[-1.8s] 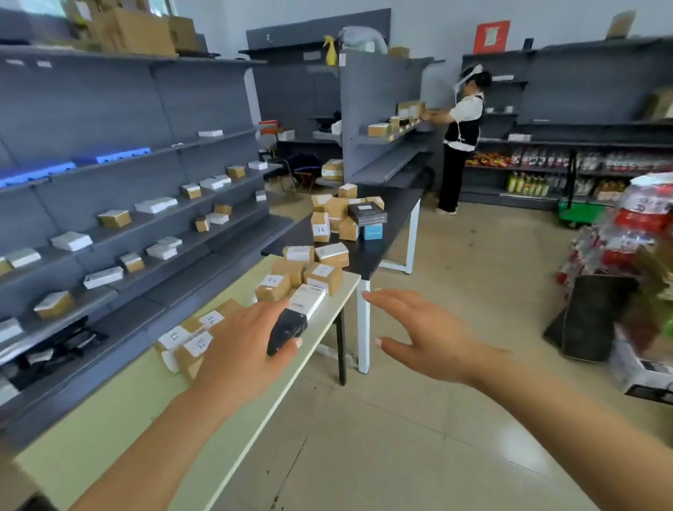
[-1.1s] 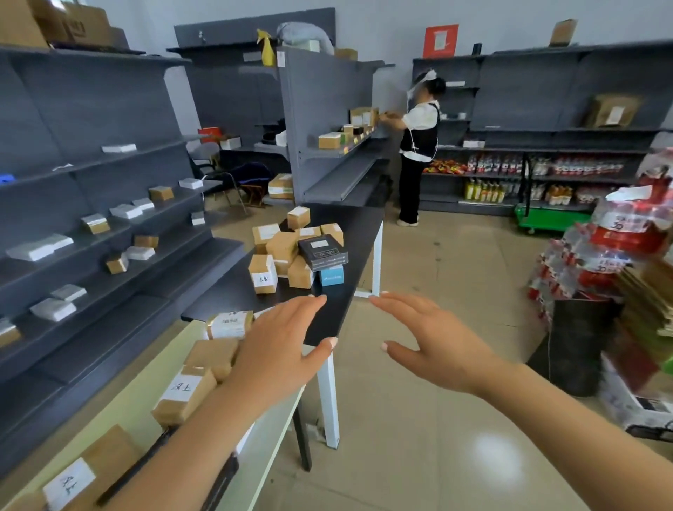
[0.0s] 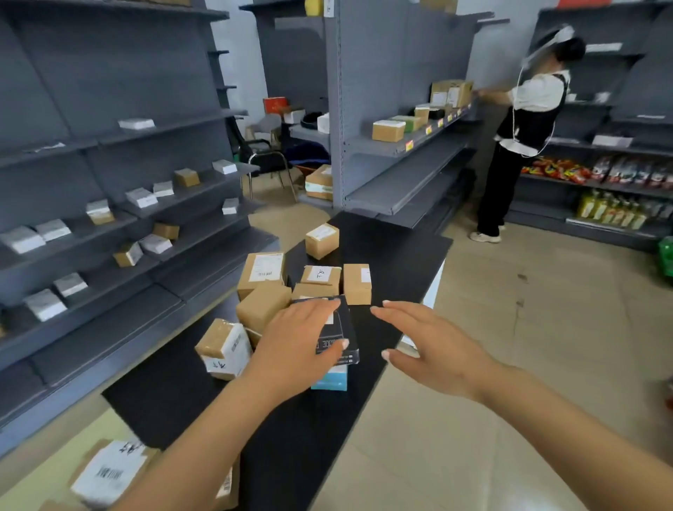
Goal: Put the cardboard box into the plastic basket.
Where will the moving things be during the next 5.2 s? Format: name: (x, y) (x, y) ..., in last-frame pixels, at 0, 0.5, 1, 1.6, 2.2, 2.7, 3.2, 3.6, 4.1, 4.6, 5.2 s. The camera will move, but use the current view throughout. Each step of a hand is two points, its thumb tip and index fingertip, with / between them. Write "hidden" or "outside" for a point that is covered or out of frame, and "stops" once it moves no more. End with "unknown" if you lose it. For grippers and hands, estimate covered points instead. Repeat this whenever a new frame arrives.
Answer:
larger cardboard box with shipping label: (263, 274) (263, 274) (263, 274) (263, 274) (263, 274) (267, 267) (267, 215) (273, 162) (291, 126) (318, 135) (355, 173)
left hand: (346, 340)/(339, 294) (341, 281)/(329, 261) (303, 285)/(285, 273) (278, 275)/(258, 267) (264, 270)/(247, 267) (267, 273)/(244, 266) (279, 232)/(259, 216) (289, 187)/(263, 164) (301, 177)/(286, 131) (333, 208)/(315, 142) (399, 213)/(360, 185)
right hand: (382, 351)/(370, 304) (372, 274)/(356, 250) (340, 268)/(320, 253) (308, 255)/(289, 247) (297, 261)/(277, 250) (283, 271)/(268, 256) (291, 236)/(272, 204) (297, 190)/(287, 146) (318, 169)/(311, 106) (358, 180)/(354, 103) (393, 208)/(377, 141)

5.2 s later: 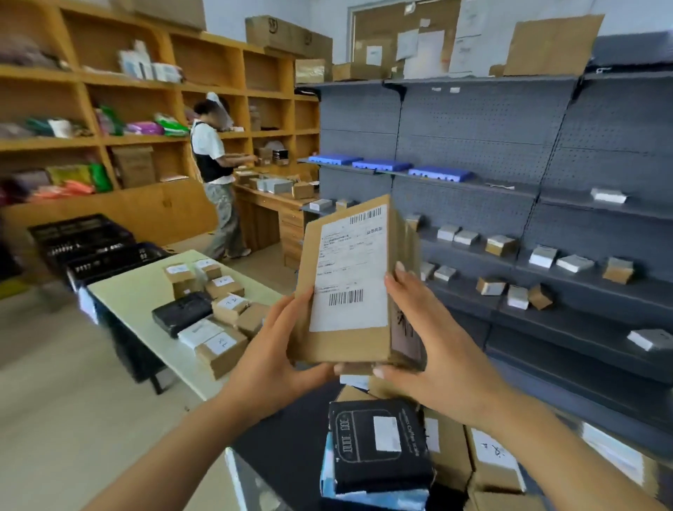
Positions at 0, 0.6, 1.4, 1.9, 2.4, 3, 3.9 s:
larger cardboard box with shipping label: (355, 284) outside outside outside outside (48, 207) (125, 254)
left hand: (341, 370)/(314, 284) outside outside outside outside (37, 219)/(40, 205) (108, 262)/(124, 251)
right hand: (370, 373)/(383, 273) (13, 444)/(5, 333) outside outside outside (54, 215)/(68, 204) (123, 262)/(136, 256)

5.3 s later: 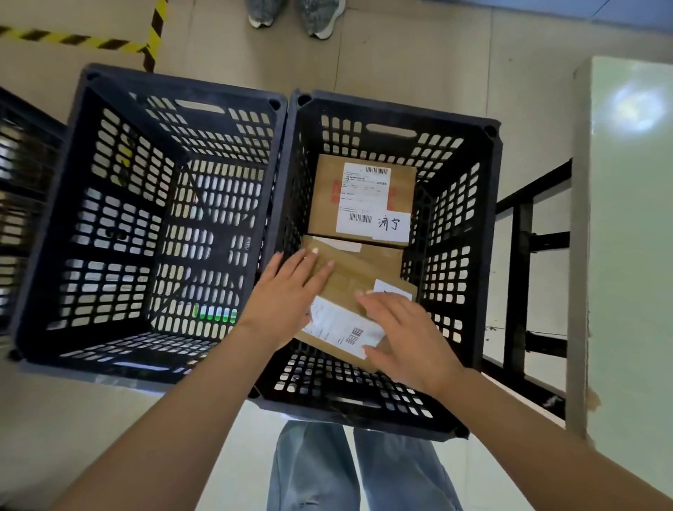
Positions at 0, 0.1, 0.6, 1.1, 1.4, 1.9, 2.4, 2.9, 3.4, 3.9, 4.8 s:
larger cardboard box with shipping label: (349, 306) (345, 313) (346, 346) (343, 358) (341, 355) (347, 374) (347, 374) hidden hidden hidden hidden
left hand: (315, 304)/(332, 250) (313, 312)/(328, 259) (330, 364)/(313, 324) (315, 361)/(322, 315) (316, 360)/(313, 334) (405, 336)/(411, 252) unknown
right hand: (367, 351)/(358, 294) (362, 342)/(376, 272) (379, 379)/(362, 301) (372, 385)/(362, 333) (382, 378)/(375, 347) (464, 365)/(456, 287) unknown

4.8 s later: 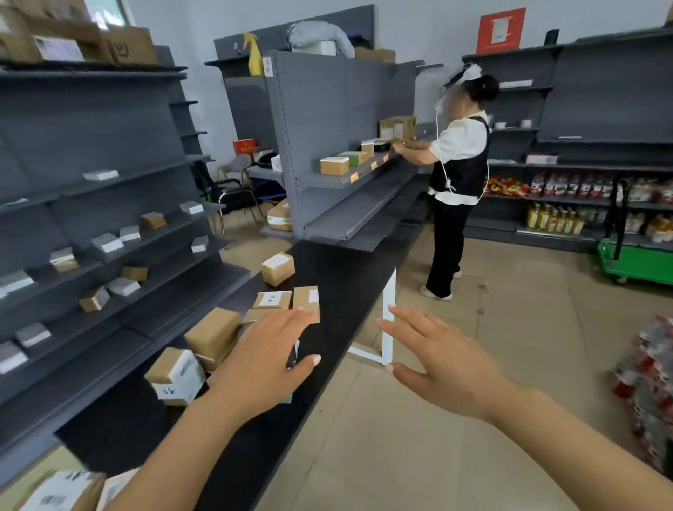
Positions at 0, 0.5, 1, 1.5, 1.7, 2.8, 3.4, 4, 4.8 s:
small cardboard box with shipping label: (306, 302) (306, 302) (306, 302) (309, 296) (309, 298) (303, 231) (305, 237) (303, 226) (295, 238)
left hand: (321, 351)/(317, 303) (314, 287)/(309, 266) (314, 273)/(308, 260) (318, 293)/(301, 288) (320, 297)/(303, 291) (310, 229)/(294, 234) (307, 249)/(281, 233) (305, 237)/(293, 210) (307, 247)/(275, 230)
right hand: (386, 362)/(373, 313) (359, 278)/(351, 256) (343, 249)/(334, 236) (335, 251)/(321, 247) (335, 257)/(321, 254) (310, 239)/(303, 218) (323, 238)/(301, 210) (313, 226)/(293, 210) (314, 238)/(291, 217)

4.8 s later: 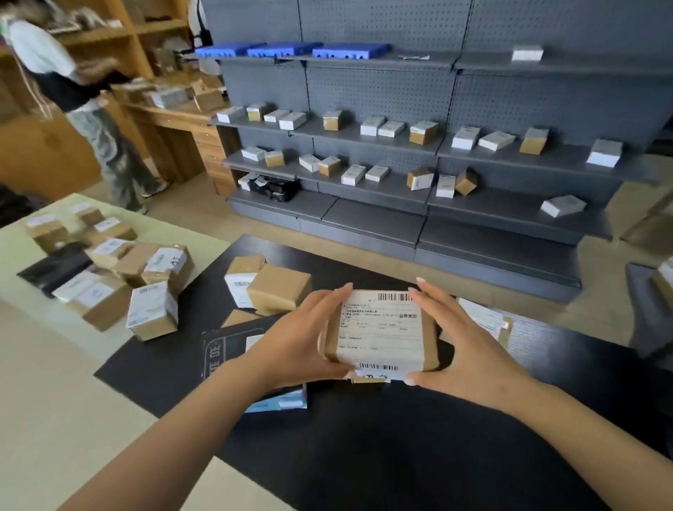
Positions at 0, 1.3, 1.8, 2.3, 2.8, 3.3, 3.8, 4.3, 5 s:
small cardboard box with shipping label: (381, 333) outside outside outside outside outside outside outside (8, 203)
left hand: (355, 369)/(351, 280) outside outside outside outside outside outside outside (3, 207)/(24, 198)
right hand: (404, 380)/(404, 298) outside outside outside outside outside outside outside outside/(17, 201)

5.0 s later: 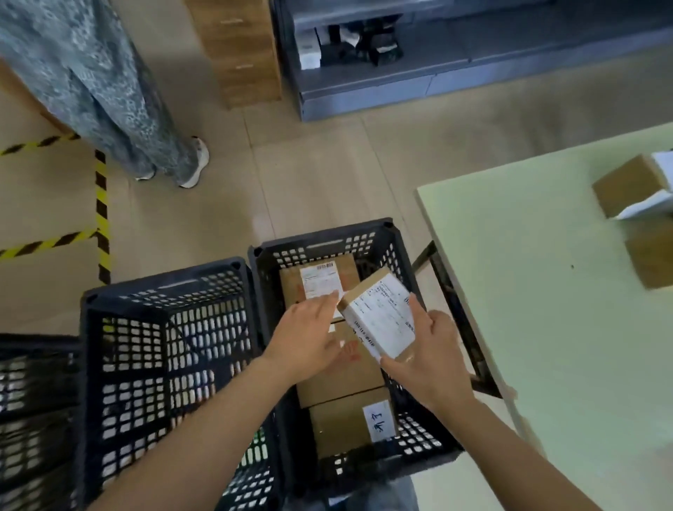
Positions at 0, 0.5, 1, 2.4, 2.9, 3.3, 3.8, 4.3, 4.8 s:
small cardboard box with shipping label: (383, 315) (378, 300) (378, 290) (370, 290) (372, 286) (374, 294) (374, 289) (371, 276) (371, 276)
left hand: (344, 336)/(337, 284) (340, 332)/(331, 301) (336, 352)/(320, 313) (329, 363)/(312, 319) (331, 356)/(313, 318) (333, 348)/(318, 310) (339, 354)/(319, 311) (341, 351)/(319, 311) (348, 321)/(339, 292)
right hand: (374, 348)/(416, 288) (367, 329)/(396, 295) (363, 323)/(390, 296) (376, 318)/(375, 282) (386, 306)/(383, 277) (370, 332)/(372, 309) (380, 337)/(377, 303) (376, 326)/(371, 293) (371, 316)/(365, 285)

